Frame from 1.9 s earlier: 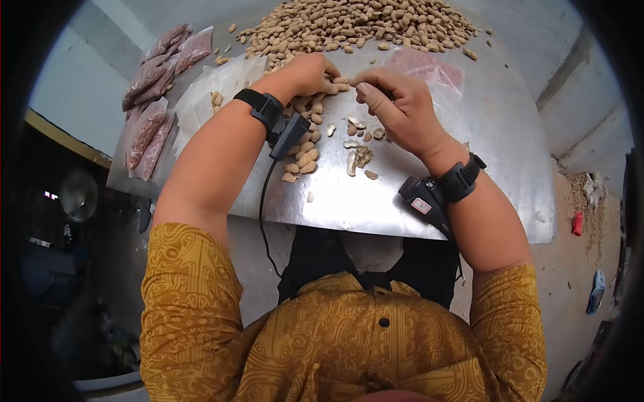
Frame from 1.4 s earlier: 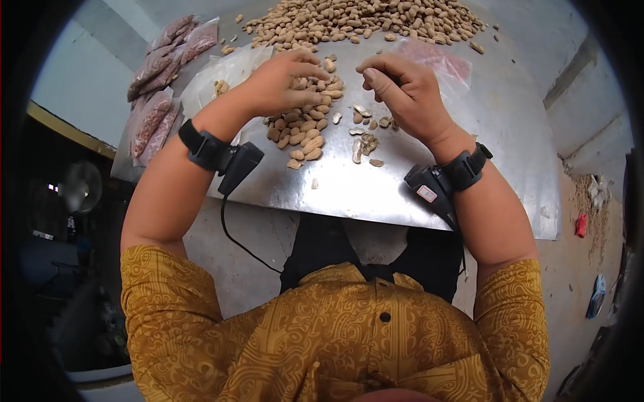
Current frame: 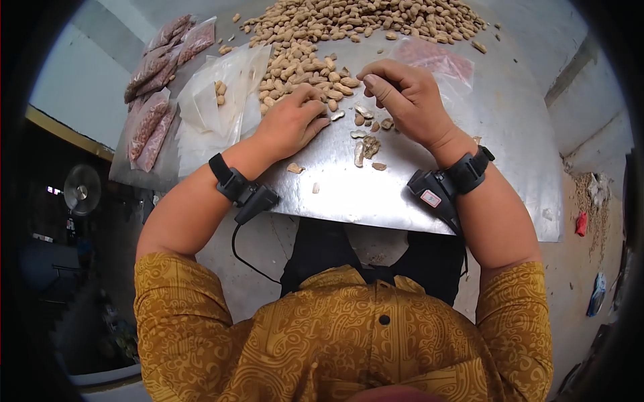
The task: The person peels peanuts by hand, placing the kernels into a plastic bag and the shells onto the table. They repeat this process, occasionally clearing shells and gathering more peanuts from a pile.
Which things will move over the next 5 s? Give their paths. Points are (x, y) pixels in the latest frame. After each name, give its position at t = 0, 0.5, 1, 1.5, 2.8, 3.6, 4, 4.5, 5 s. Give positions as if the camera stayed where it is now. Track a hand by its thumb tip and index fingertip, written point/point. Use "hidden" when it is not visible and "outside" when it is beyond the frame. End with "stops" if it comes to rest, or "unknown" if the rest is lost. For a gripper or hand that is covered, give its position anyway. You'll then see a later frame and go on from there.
handful of unshelled peanuts: (305, 113) (306, 85) (341, 103) (323, 103) (332, 89) (323, 81) (324, 83) (321, 79) (326, 85)
peanut pod: hidden hidden (356, 91) (360, 80) (362, 82) (362, 77) (359, 84) (360, 81) (359, 95)
left hand: (326, 124)/(324, 113) (313, 50)/(317, 64) (352, 62)/(365, 79) (354, 74)/(363, 76) (362, 89)/(361, 83) (358, 84)/(358, 77) (355, 89)/(358, 83) (353, 83)/(357, 81) (351, 91)/(353, 81)
right hand: (367, 83)/(365, 80) (365, 82)/(359, 78) (362, 86)/(362, 77) (368, 78)/(366, 72) (364, 78)/(355, 72) (367, 83)/(366, 76) (364, 89)/(366, 87) (371, 76)/(368, 73) (381, 78)/(368, 72)

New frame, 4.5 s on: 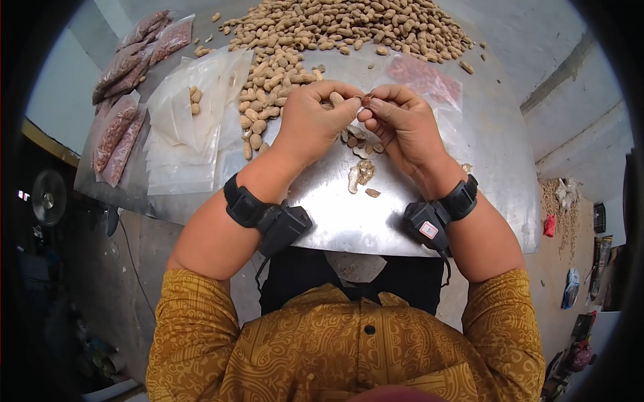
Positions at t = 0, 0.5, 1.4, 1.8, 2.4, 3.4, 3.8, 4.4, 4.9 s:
clear plastic bag of red kernels: (427, 79) (427, 79) (427, 79) (427, 79) (427, 79) (427, 79) (427, 79) (405, 80) (396, 79)
handful of unshelled peanuts: (336, 103) (338, 109) (331, 106) (328, 104) (340, 111) (345, 116) (347, 119) (338, 116) (337, 141)
peanut pod: (363, 103) (359, 117) hidden hidden hidden hidden hidden hidden hidden
left hand: (356, 105)/(359, 103) (351, 112)/(353, 101) (364, 110)/(361, 101) (361, 103)/(360, 93) (366, 107)/(366, 106) (364, 114)/(373, 103) (364, 118)/(372, 107) (364, 128)/(362, 121) (365, 98)/(373, 102)
right hand: (375, 99)/(371, 94) (385, 101)/(369, 92) (376, 97)/(364, 90) (373, 99)/(367, 89) (376, 100)/(376, 101) (386, 96)/(371, 102) (379, 98)/(368, 109) (410, 96)/(409, 96) (398, 88)/(398, 103)

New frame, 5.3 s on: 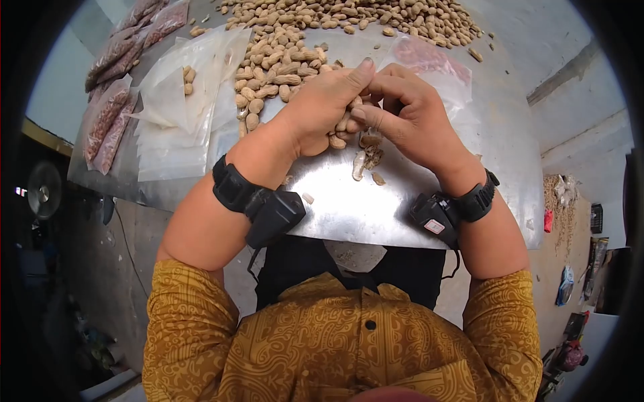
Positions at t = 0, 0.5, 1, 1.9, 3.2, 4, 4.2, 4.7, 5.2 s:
handful of unshelled peanuts: (345, 125) (346, 116) (342, 90) (346, 113) (320, 108) (337, 124) (342, 126) (342, 126) (329, 117)
peanut pod: (356, 104) (373, 74) (371, 83) (376, 75) (362, 82) hidden hidden hidden hidden
peanut pod: hidden hidden hidden hidden hidden (384, 102) (384, 103) (389, 100) (399, 96)
left hand: (369, 62)/(378, 98) (374, 75)/(379, 78) (374, 87)/(375, 97) (370, 76)/(377, 80) (357, 79)/(354, 82) (379, 100)/(370, 97) (380, 93)/(372, 94) (373, 80)/(377, 88) (371, 77)/(372, 81)
right hand: (362, 112)/(361, 93) (380, 87)/(380, 75) (373, 101)/(363, 71) (376, 87)/(381, 67) (388, 91)/(381, 65) (372, 116)/(388, 103) (377, 113)/(391, 103) (377, 105)/(396, 101) (384, 101)/(405, 96)

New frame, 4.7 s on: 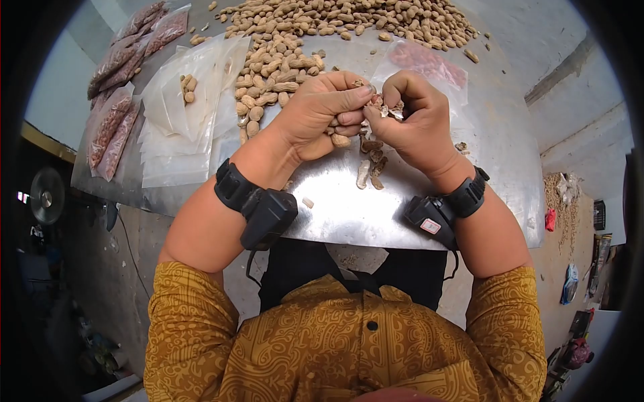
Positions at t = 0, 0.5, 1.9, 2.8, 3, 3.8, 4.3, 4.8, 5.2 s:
handful of unshelled peanuts: (338, 132) (326, 123) (335, 88) hidden hidden hidden hidden (334, 100) (329, 125)
peanut pod: hidden hidden (369, 89) (366, 87) (371, 88) (376, 89) (381, 88) (368, 102) hidden
left hand: (367, 85)/(372, 93) (365, 83)/(367, 87) (366, 94)/(366, 86) (362, 87)/(360, 83) (364, 91)/(364, 85) (368, 95)/(368, 89) (373, 102)/(375, 91) (363, 105)/(360, 94) (349, 56)/(367, 76)
right hand: (372, 110)/(390, 105) (377, 106)/(398, 100) (387, 73)/(363, 100) (371, 90)/(362, 96) (374, 89)/(361, 95) (378, 90)/(372, 101) (383, 85)/(376, 103) (387, 82)/(366, 88) (357, 111)/(357, 106)

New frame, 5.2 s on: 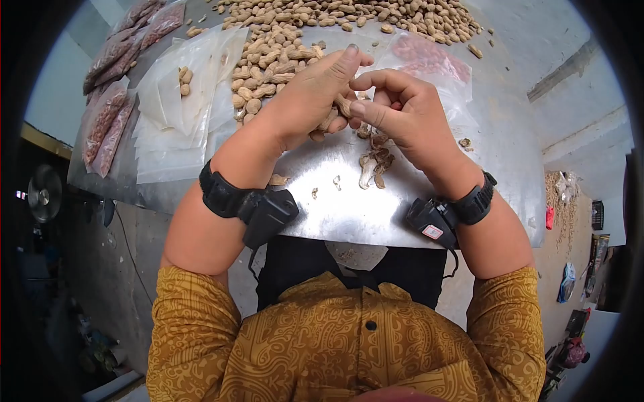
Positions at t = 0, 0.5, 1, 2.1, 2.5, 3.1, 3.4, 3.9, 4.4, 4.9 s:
handful of unshelled peanuts: (330, 119) (333, 119) hidden hidden hidden (326, 104) (325, 99) hidden hidden hidden
peanut pod: (345, 106) (374, 75) (366, 76) (394, 74) (384, 81) hidden hidden hidden hidden hidden
peanut pod: hidden hidden hidden hidden hidden (335, 118) (340, 109) (372, 66) (370, 79) (381, 71)
left hand: (352, 46)/(370, 67) (372, 71)/(372, 70) (366, 77)/(365, 75) (372, 94)/(389, 82) (370, 85)/(385, 74) (313, 37)/(355, 54) (303, 39)/(344, 50) (372, 73)/(371, 57) (371, 85)/(370, 89) (366, 64)/(376, 79)
right hand: (360, 104)/(359, 98) (375, 82)/(377, 79) (369, 88)/(367, 89) (396, 77)/(380, 73) (396, 77)/(379, 76) (345, 121)/(351, 108) (341, 124)/(354, 114) (382, 71)/(361, 72) (365, 89)/(356, 73) (384, 78)/(367, 61)

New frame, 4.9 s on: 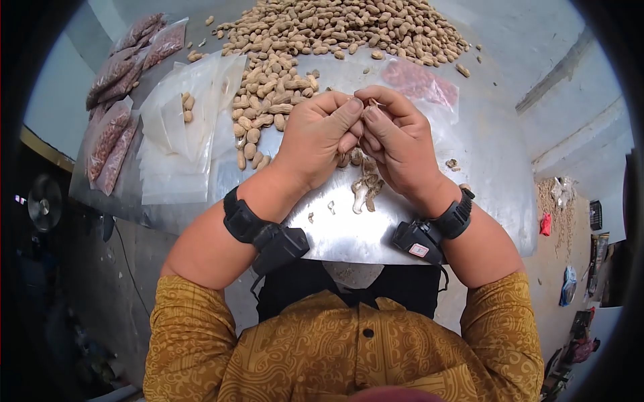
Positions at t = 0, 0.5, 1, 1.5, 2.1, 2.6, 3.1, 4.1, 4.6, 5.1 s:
peanut pod: (367, 106) (364, 107) (350, 135) hidden hidden hidden hidden hidden hidden hidden
peanut pod: hidden hidden hidden hidden (353, 111) (366, 112) (360, 115) (338, 139) hidden hidden
left hand: (354, 100)/(363, 113) (366, 114)/(369, 108) (342, 148)/(352, 128) (312, 78)/(344, 86) (321, 82)/(355, 96) (363, 114)/(369, 111) (362, 113)/(365, 116) (328, 87)/(341, 93) (329, 97)/(342, 108) (341, 118)/(343, 108)
right hand: (370, 112)/(355, 96) (381, 99)/(351, 97) (383, 101)/(362, 104) (337, 153)/(330, 130) (359, 116)/(345, 108) (372, 116)/(354, 106) (356, 125)/(344, 107) (345, 148)/(347, 141) (356, 161)/(356, 163) (386, 133)/(382, 130)

